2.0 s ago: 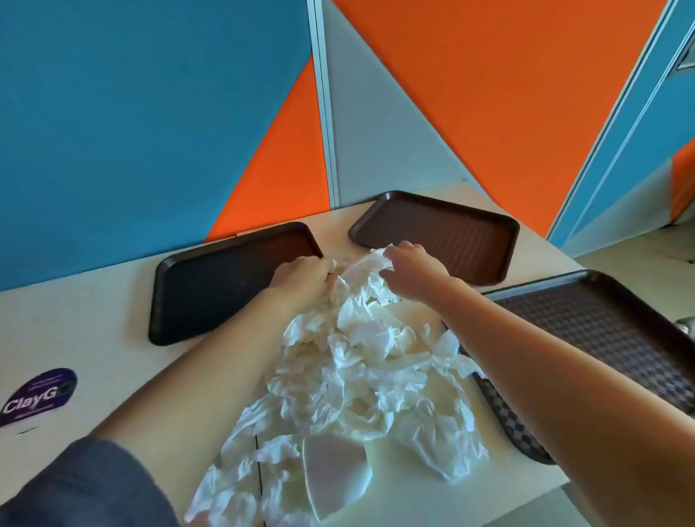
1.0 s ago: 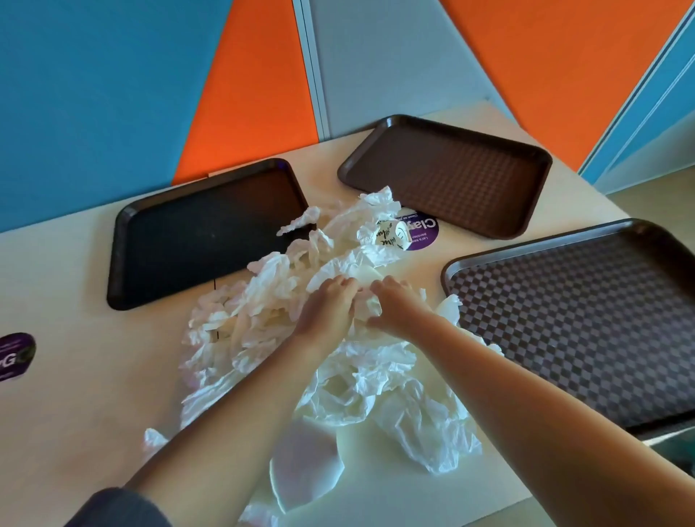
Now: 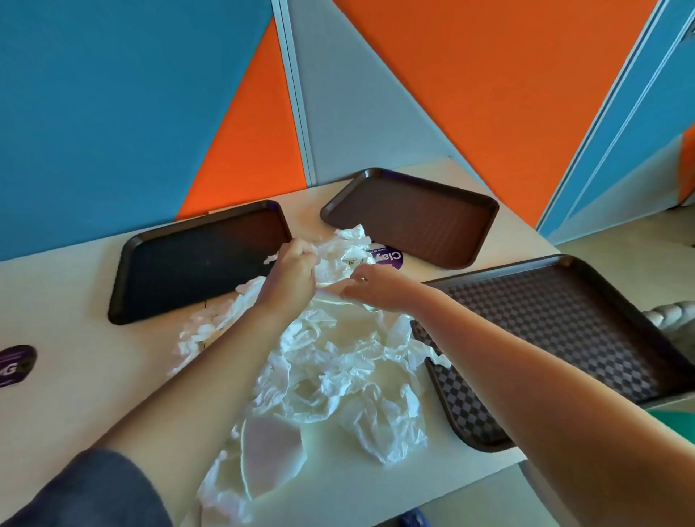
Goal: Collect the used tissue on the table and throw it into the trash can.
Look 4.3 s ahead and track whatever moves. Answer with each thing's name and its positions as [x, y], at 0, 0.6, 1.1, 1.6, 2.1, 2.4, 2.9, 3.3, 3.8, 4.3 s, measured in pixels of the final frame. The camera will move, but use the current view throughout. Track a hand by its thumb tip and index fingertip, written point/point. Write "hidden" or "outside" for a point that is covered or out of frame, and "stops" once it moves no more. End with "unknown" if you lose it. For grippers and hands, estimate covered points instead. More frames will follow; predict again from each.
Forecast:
crushed white paper cup: [335, 289] [515, 266] outside outside outside hidden hidden hidden hidden hidden
small white tissue wad: [315, 261] [447, 268] [691, 374] outside outside hidden hidden hidden hidden hidden
large crumpled white tissue: [386, 422] [386, 422] [386, 422] [386, 422] [386, 422] [386, 422] [386, 422] [409, 416] [382, 421] [389, 429]
left hand: [307, 261]/[318, 262] [437, 275]/[447, 263] [685, 378]/[690, 373] outside outside outside [501, 379]/[510, 363] [415, 431]/[401, 412] [368, 451]/[363, 445] [374, 432]/[385, 437]
right hand: [345, 289]/[358, 293] [493, 304]/[508, 273] outside outside outside outside [568, 379]/[553, 364] [437, 398]/[424, 379] [391, 443]/[392, 400] [437, 417]/[422, 413]

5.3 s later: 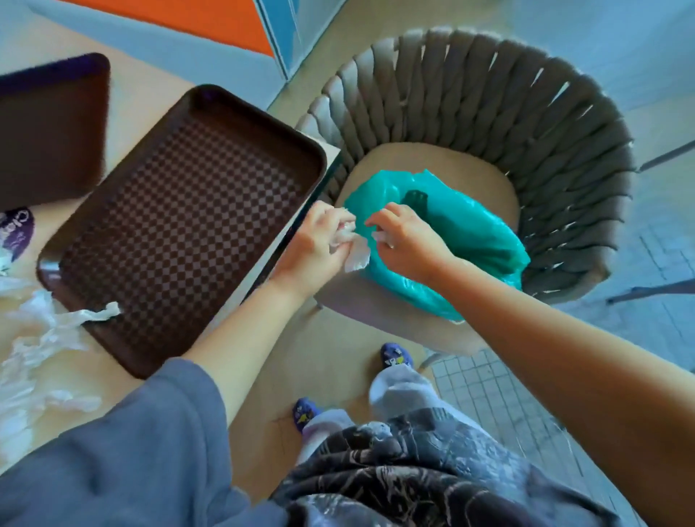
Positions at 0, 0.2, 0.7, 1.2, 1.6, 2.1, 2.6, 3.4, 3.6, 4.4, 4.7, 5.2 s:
large crumpled white tissue: [356, 246] [409, 241] [418, 238] [384, 250] hidden hidden hidden hidden hidden hidden hidden hidden
small white tissue scrap: [71, 401] [71, 401] [71, 401] [71, 401] [80, 404] [93, 409] [74, 423] [137, 315] [210, 278] [436, 220] [429, 230] hidden
white tissue piece: [42, 315] [42, 315] [42, 315] [42, 315] [42, 315] [29, 318] [4, 357] [109, 269] [196, 238] [430, 257] [435, 261] hidden
left hand: [350, 240]/[349, 218] [393, 239]/[391, 230] [382, 242]/[393, 235] [245, 280]/[256, 266] [89, 382]/[93, 364] [87, 417]/[91, 412] [81, 423]/[67, 435] [119, 310]/[123, 299] [196, 270]/[199, 256] [412, 227]/[428, 214] [402, 238]/[422, 219] [304, 252]/[297, 241]
right hand: [384, 238]/[372, 225] [430, 254]/[418, 242] [443, 248]/[435, 235] [270, 252]/[260, 238] [120, 322]/[102, 313] [44, 366]/[21, 348] [29, 344]/outside [117, 272]/[123, 248] [202, 220]/[215, 210] [440, 256]/[445, 254] [440, 237]/[447, 238] [315, 229]/[317, 221]

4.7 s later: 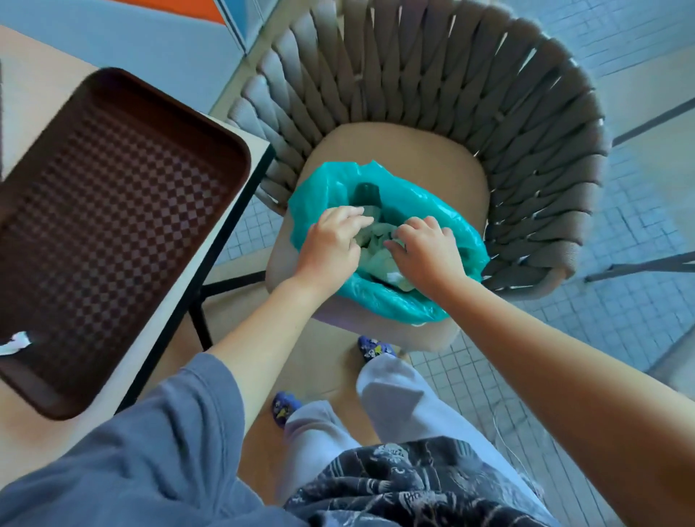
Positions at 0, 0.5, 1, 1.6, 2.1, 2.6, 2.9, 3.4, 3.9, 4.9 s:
twisted white tissue strip: [14, 344] [14, 344] [14, 344] outside outside [60, 322] [177, 262] [361, 206] [379, 239] hidden
small crumpled white tissue: outside outside outside outside outside [20, 335] [136, 275] [333, 213] [364, 224] hidden
left hand: [345, 242]/[367, 219] [212, 277]/[209, 261] outside outside outside outside [125, 292]/[116, 274] [323, 227]/[327, 218] [347, 234]/[360, 216] [33, 372]/[27, 352]
right hand: [388, 238]/[399, 237] [232, 244]/[238, 232] outside outside outside outside/[28, 287] [169, 251]/[147, 229] [381, 227]/[361, 206] [377, 246]/[392, 232] [42, 328]/[48, 306]

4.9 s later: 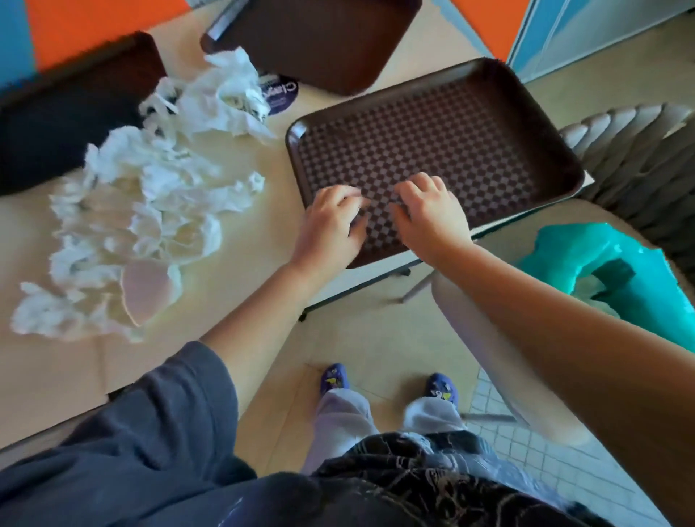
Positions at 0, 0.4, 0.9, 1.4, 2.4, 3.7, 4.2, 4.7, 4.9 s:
long crumpled white tissue: [185, 201] [185, 201] [179, 210] [189, 175] [191, 156] [635, 255] [629, 315] [572, 304] [601, 299]
crumpled white tissue piece: [237, 193] [237, 193] [248, 182] [264, 166] [288, 175] [621, 270] [591, 341] [564, 338] [575, 334]
left hand: [360, 222]/[361, 207] [230, 251]/[231, 229] [198, 239]/[212, 229] [170, 196]/[174, 183] [178, 160]/[181, 125] [627, 240]/[615, 233] [601, 294]/[602, 301] [543, 324]/[535, 320] [567, 302]/[561, 310]
right hand: [395, 200]/[397, 188] [260, 213]/[258, 194] [214, 216]/[201, 184] [259, 169]/[252, 167] [313, 166]/[298, 144] [668, 264]/[655, 244] [623, 342]/[618, 332] [578, 346]/[573, 344] [577, 350]/[575, 342]

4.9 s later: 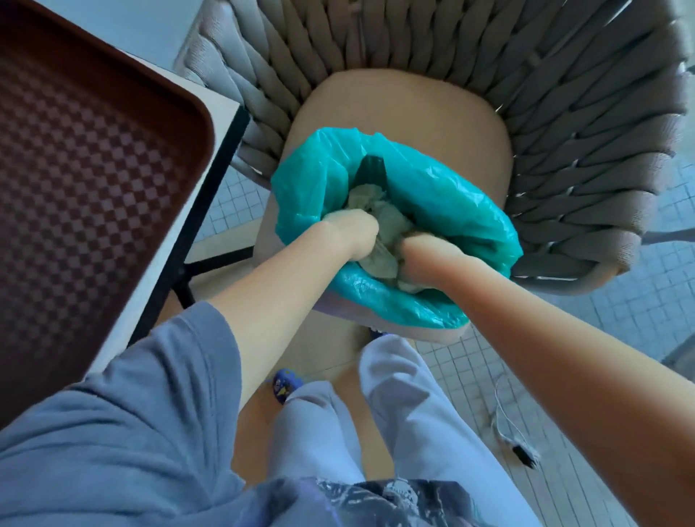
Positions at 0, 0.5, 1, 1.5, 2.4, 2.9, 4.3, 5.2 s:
long crumpled white tissue: [375, 217] [322, 275] [213, 394] hidden hidden hidden hidden hidden
white tissue wad: outside outside outside outside outside outside [341, 254] hidden
left hand: [356, 236]/[359, 244] [253, 263]/[273, 221] outside outside outside outside [306, 274]/[305, 239] outside
right hand: [396, 276]/[397, 259] [302, 245]/[304, 229] outside outside outside [63, 384]/[40, 394] [342, 261]/[352, 254] outside

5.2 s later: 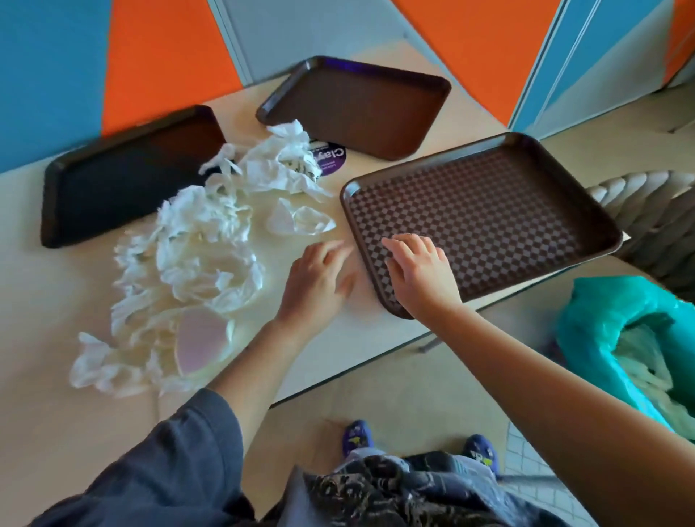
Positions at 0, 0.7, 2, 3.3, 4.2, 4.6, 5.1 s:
folded crumpled white tissue: [299, 219] [302, 221] [299, 246] [606, 297] [675, 365] hidden hidden
wrinkled white tissue: [293, 181] [293, 181] [323, 222] [620, 315] [694, 383] hidden hidden
left hand: [354, 275]/[346, 251] [312, 231]/[304, 215] [294, 247]/[302, 243] [582, 309]/[609, 296] [646, 349]/[654, 339] [611, 290]/[600, 273] [425, 261]/[416, 241]
right hand: [393, 260]/[387, 244] [322, 200]/[315, 187] [326, 209]/[323, 212] [641, 334]/[621, 304] outside [650, 292]/[638, 284] [470, 242]/[459, 225]

